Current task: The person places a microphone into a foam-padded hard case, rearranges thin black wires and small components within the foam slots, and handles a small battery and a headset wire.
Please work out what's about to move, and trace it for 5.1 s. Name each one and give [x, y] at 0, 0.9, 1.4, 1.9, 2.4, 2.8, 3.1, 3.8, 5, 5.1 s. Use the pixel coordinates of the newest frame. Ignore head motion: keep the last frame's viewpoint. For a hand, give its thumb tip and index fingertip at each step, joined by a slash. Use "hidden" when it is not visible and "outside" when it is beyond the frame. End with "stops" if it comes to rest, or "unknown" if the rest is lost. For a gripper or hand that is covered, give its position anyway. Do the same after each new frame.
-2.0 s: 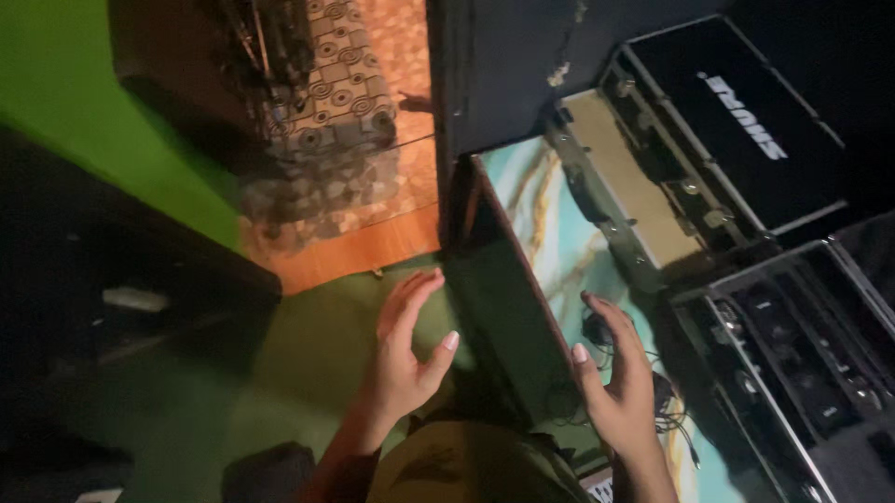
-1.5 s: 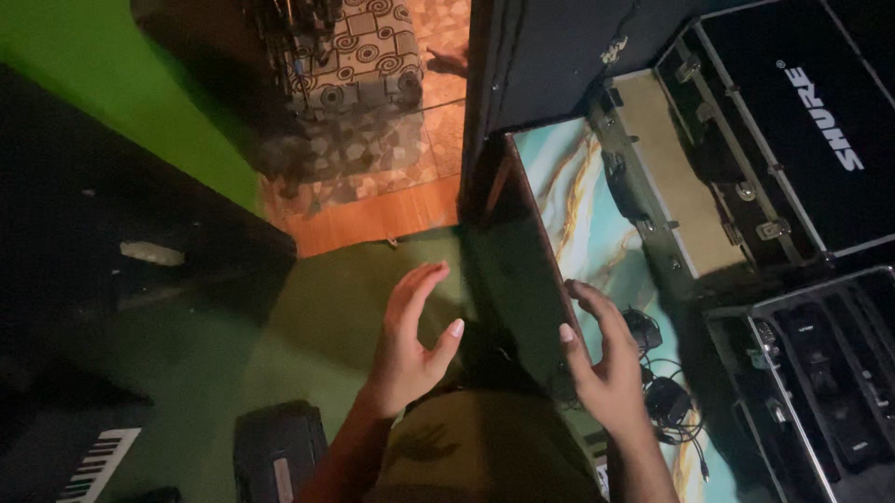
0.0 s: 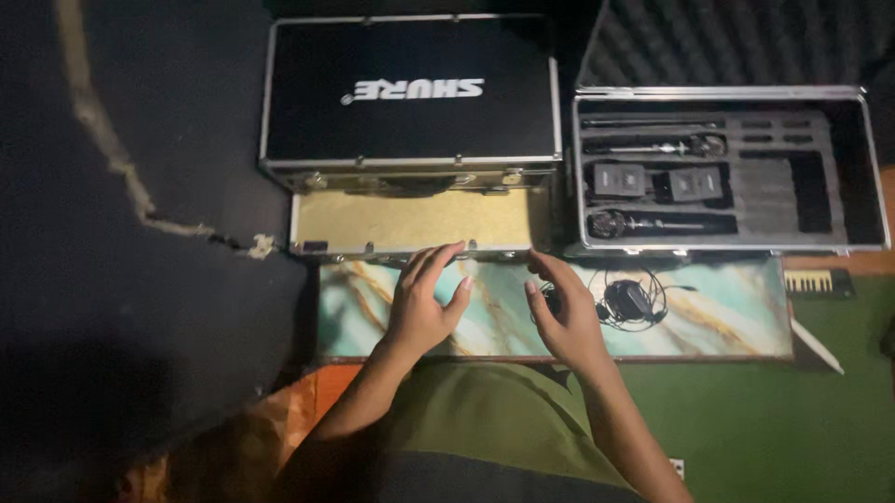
small battery: hidden hidden [509, 195] [515, 195] [521, 241] [511, 306] [529, 330] [805, 456] outside outside
left hand: [466, 280]/[460, 245] [489, 217]/[488, 201] [501, 199]/[499, 194] [501, 198]/[500, 195] [500, 245]/[499, 239] [489, 309]/[495, 291] [509, 332]/[514, 315] [808, 465]/[816, 446] outside outside
right hand: [529, 286]/[535, 253] [542, 217]/[543, 204] [522, 196]/[522, 192] [528, 202]/[526, 200] [542, 251]/[542, 245] [532, 322]/[533, 302] [547, 345]/[549, 323] [797, 474]/[802, 451] outside outside

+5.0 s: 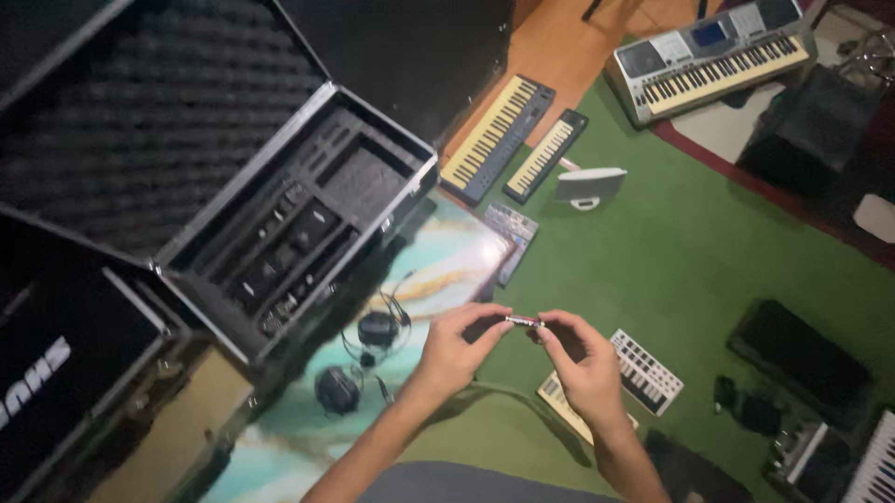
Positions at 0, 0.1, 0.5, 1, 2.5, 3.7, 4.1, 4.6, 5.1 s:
small battery: [523, 321] [512, 301] [486, 233] [463, 179] [361, 120] [356, 116] hidden hidden hidden
left hand: [506, 326]/[507, 309] [496, 307]/[496, 289] [469, 238]/[468, 225] [455, 190]/[447, 181] [359, 129]/[357, 127] [359, 128]/[357, 127] [369, 130]/[358, 126] [368, 141]/[360, 131] [367, 138]/[357, 130]
right hand: [542, 333]/[541, 313] [535, 315]/[533, 298] [505, 246]/[505, 231] [484, 177]/[474, 167] [377, 114]/[370, 110] [370, 114]/[371, 114] [374, 130]/[369, 118] stops

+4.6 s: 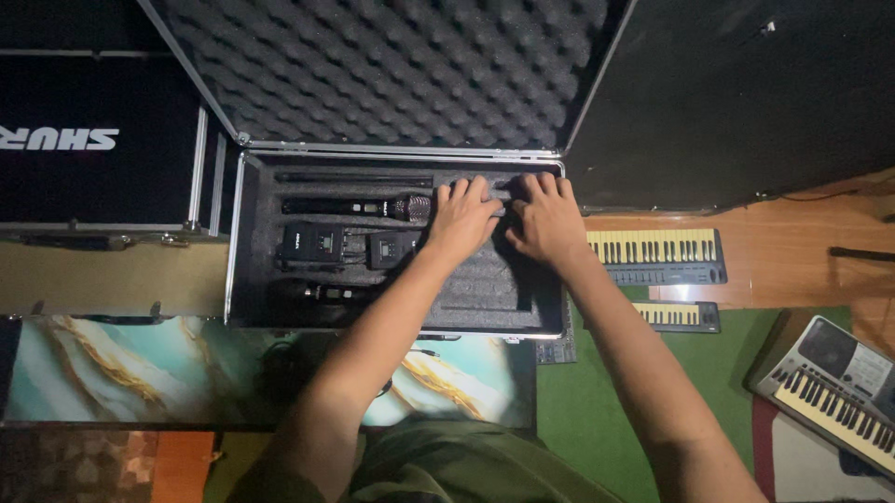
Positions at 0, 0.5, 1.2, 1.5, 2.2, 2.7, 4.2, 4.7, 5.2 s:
thin black wire headset microphone: [381, 358] [381, 358] [381, 358] [381, 358] [381, 358] [381, 358] [381, 358] [368, 352] [359, 356]
left hand: [495, 224]/[498, 209] [496, 223]/[496, 206] [502, 272]/[499, 231] [460, 493]/[439, 442] outside outside [329, 348]/[322, 334] [327, 350]/[322, 340] [317, 371]/[314, 358]
right hand: [508, 232]/[520, 207] [510, 230]/[520, 210] [533, 262]/[541, 224] [549, 439]/[558, 390] outside/[433, 466] [297, 500]/[284, 458] [391, 363]/[405, 354] [395, 363]/[398, 364] [392, 382]/[399, 376]

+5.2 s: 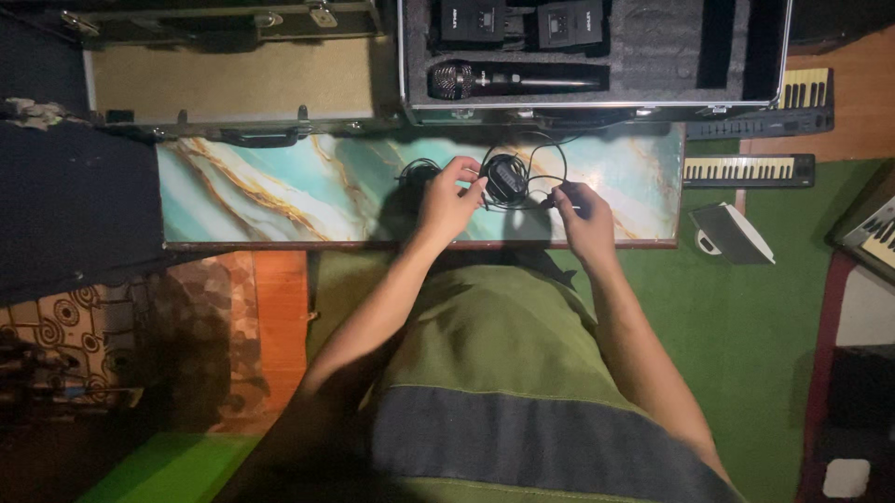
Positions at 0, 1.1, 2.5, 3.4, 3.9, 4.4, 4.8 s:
thin black wire headset microphone: [524, 168] [601, 103] [765, 30] [697, 71] [686, 80] [675, 97] [661, 103]
left hand: [485, 181]/[479, 170] [547, 154]/[537, 126] [772, 138]/[785, 100] [725, 177]/[735, 153] [709, 143]/[722, 155] [724, 178]/[726, 170] [689, 171]/[684, 175]
right hand: [558, 194]/[560, 193] [658, 182]/[675, 146] outside outside/[891, 64] [882, 95]/[868, 69] [868, 94]/[851, 74] [833, 98]/[825, 82]

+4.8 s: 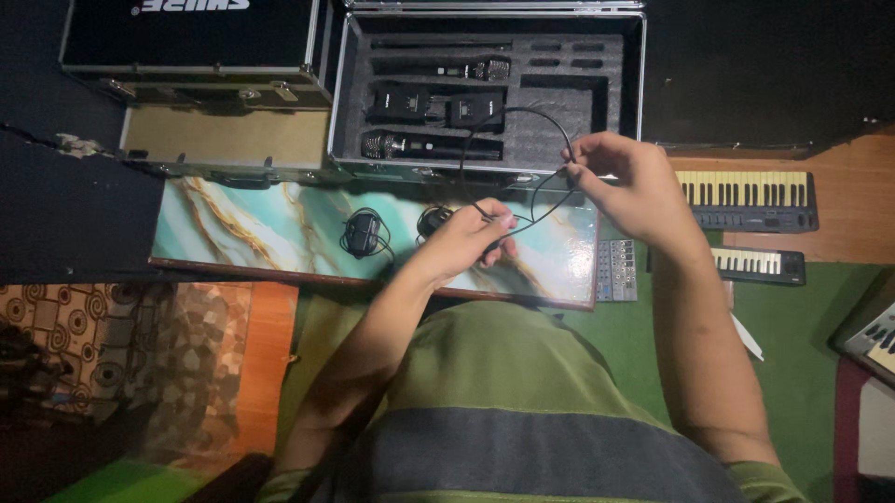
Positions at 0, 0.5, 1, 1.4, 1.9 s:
thin black wire headset microphone: [516, 170] [522, 178] [525, 183] [530, 180] [537, 173]
left hand: [509, 223]/[512, 227] [501, 219]/[520, 226] [515, 237]/[519, 235] [516, 248]/[518, 225] [514, 233]/[491, 197]
right hand: [567, 168]/[567, 157] [575, 169]/[575, 155] [578, 172]/[577, 157] [583, 173]/[584, 155] [588, 174]/[592, 156]

